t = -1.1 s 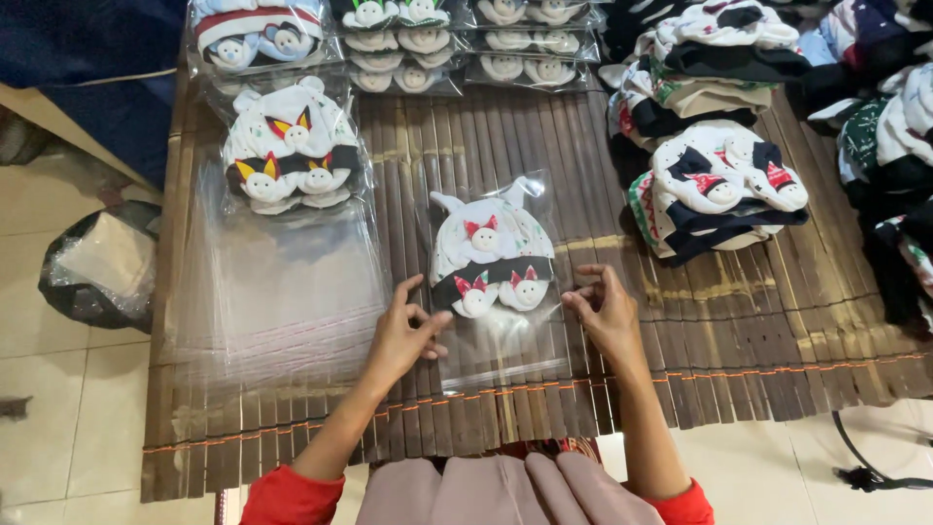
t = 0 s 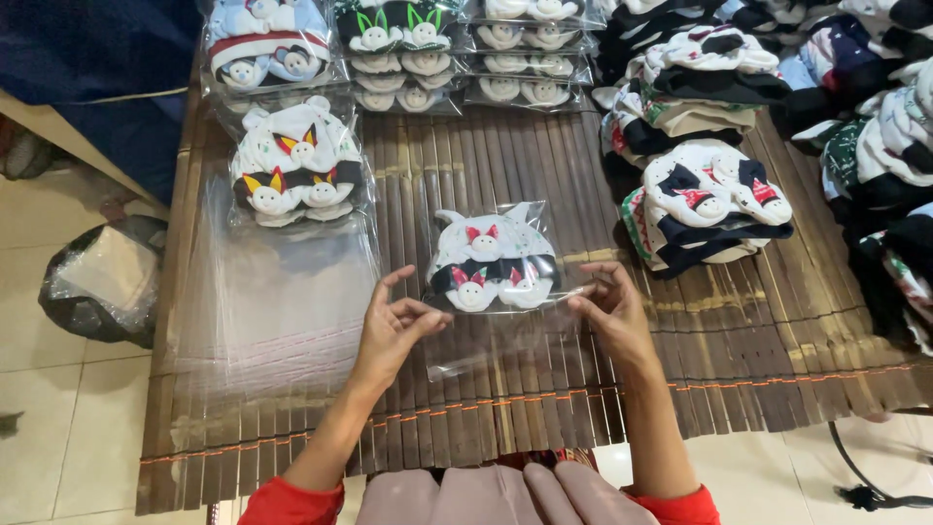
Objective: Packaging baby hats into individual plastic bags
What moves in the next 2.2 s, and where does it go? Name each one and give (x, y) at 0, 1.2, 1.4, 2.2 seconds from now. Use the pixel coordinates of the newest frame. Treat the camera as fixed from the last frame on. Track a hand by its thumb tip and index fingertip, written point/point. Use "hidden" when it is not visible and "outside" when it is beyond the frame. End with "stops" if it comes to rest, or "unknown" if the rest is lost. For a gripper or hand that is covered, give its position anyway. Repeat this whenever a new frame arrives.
left hand: (436, 317)/(409, 269) (430, 311)/(431, 296) (441, 299)/(402, 265) (446, 293)/(425, 258)
right hand: (569, 302)/(583, 269) (563, 324)/(562, 317) (572, 293)/(577, 279) (548, 279)/(563, 255)

